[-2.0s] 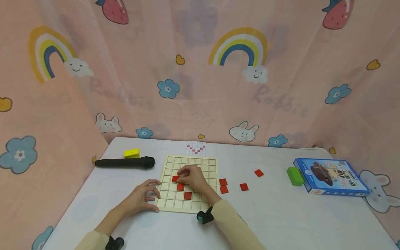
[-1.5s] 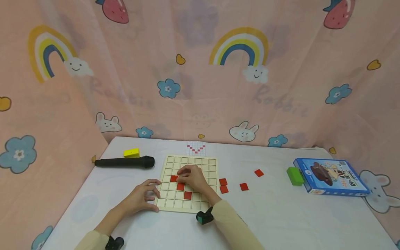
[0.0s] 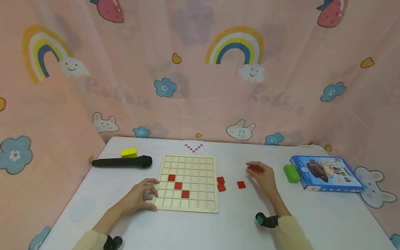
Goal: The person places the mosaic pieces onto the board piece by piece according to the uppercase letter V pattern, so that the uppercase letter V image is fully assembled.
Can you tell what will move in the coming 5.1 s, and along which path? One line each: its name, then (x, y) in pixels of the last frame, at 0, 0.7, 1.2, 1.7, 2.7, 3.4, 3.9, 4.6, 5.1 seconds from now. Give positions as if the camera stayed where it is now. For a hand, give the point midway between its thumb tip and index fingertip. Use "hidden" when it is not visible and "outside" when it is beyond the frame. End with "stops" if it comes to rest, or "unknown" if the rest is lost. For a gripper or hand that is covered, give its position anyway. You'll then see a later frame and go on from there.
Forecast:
red square mosaic tile: (256, 170) (257, 171) (259, 172) (259, 173) (246, 169) (225, 167) (207, 166) (185, 168) (174, 169)
right hand: (252, 166) (264, 169) (267, 171) (267, 171) (255, 168) (233, 165) (215, 164) (193, 166) (182, 167)

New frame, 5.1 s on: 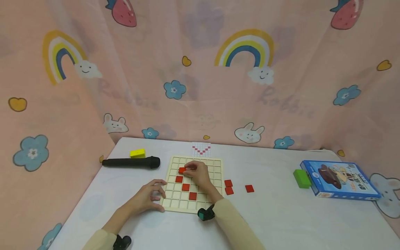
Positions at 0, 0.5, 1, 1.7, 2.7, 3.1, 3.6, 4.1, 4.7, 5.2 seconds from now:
red square mosaic tile: (182, 170) (177, 171) (173, 172) stops
red square mosaic tile: (249, 188) (249, 188) (249, 188) (249, 188) (249, 188) (249, 188) (249, 187) (251, 185) (240, 186) (228, 185)
right hand: (190, 169) (185, 169) (182, 169) (194, 168) (252, 179) (256, 186) (257, 185) (258, 183) (248, 184) (234, 184)

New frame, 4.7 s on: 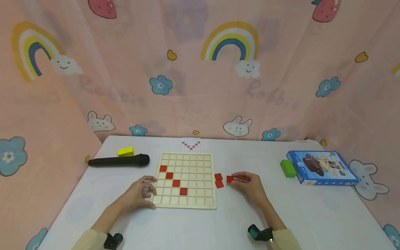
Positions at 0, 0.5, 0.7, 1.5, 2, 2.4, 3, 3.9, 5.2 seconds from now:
red square mosaic tile: (230, 179) (218, 179) (213, 180) (196, 183) (192, 183) stops
right hand: (237, 177) (224, 178) (219, 179) (203, 182) (201, 181) (203, 179) (223, 174) (226, 174) (229, 171)

